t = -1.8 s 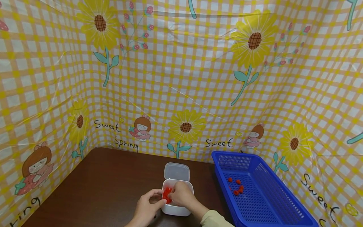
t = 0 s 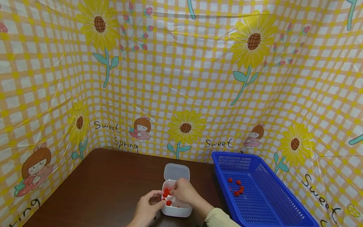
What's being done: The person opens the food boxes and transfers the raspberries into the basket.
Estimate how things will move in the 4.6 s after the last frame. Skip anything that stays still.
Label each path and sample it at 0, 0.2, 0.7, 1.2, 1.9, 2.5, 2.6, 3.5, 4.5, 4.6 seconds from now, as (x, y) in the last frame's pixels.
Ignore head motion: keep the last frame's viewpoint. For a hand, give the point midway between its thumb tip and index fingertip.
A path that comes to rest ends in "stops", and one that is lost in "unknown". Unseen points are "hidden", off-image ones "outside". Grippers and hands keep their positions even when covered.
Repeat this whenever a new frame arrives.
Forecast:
red raspberry: (170, 192) (172, 188) (183, 177) (199, 166) (223, 167) (233, 176) (233, 177) (232, 190) stops
right hand: (182, 193) (184, 188) (195, 178) (210, 167) (237, 166) (246, 172) unknown

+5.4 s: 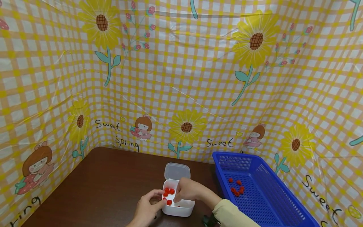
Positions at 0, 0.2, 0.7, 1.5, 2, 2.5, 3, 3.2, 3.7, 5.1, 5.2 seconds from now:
red raspberry: (169, 202) (169, 202) (169, 202) (167, 197) stops
right hand: (186, 200) (185, 202) (184, 203) (178, 200) (180, 199) (182, 195) (183, 195) (183, 195) (182, 195) stops

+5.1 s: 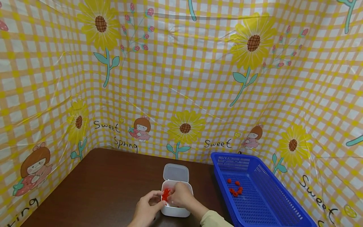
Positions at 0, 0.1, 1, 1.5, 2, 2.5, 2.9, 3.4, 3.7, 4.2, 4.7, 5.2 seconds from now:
red raspberry: (167, 195) (167, 195) (171, 189) (188, 172) (206, 163) (220, 163) (228, 168) (234, 182) stops
right hand: (180, 198) (180, 198) (182, 189) (198, 172) (216, 163) (230, 163) (238, 169) (244, 172) (235, 168) (220, 166) (205, 173) (194, 181)

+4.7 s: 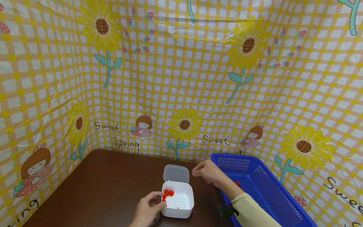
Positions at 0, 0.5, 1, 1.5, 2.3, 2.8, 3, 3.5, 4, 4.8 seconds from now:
red raspberry: (171, 193) (171, 193) (171, 193) (171, 193) (169, 194) (168, 195) (168, 196) (168, 197) (169, 197) (177, 185)
right hand: (202, 172) (191, 180) (185, 187) (183, 191) (181, 197) (180, 196) (181, 197) (181, 198) (182, 197) (187, 186)

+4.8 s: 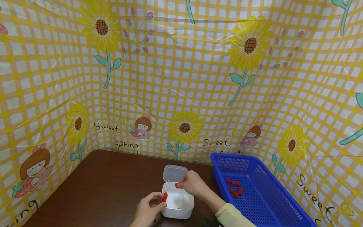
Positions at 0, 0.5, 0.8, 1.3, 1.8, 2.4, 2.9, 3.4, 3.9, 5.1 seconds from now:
red raspberry: (177, 185) (190, 174) (202, 170) (219, 168) (229, 173) (235, 180) (235, 186) stops
right hand: (188, 186) (202, 174) (212, 169) (230, 169) (242, 172) (248, 176) (239, 174) (219, 168) (201, 179) (181, 195)

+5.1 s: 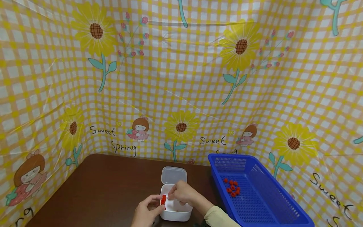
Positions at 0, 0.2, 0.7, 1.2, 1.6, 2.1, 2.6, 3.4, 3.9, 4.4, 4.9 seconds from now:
red raspberry: (164, 197) (164, 197) (164, 197) (164, 197) (164, 199) (163, 199) (165, 199) (179, 181) (198, 167) (214, 164) (224, 168)
right hand: (178, 198) (177, 198) (177, 200) (175, 197) (175, 198) (175, 200) (176, 199) (189, 181) (207, 166) (224, 163) (234, 169)

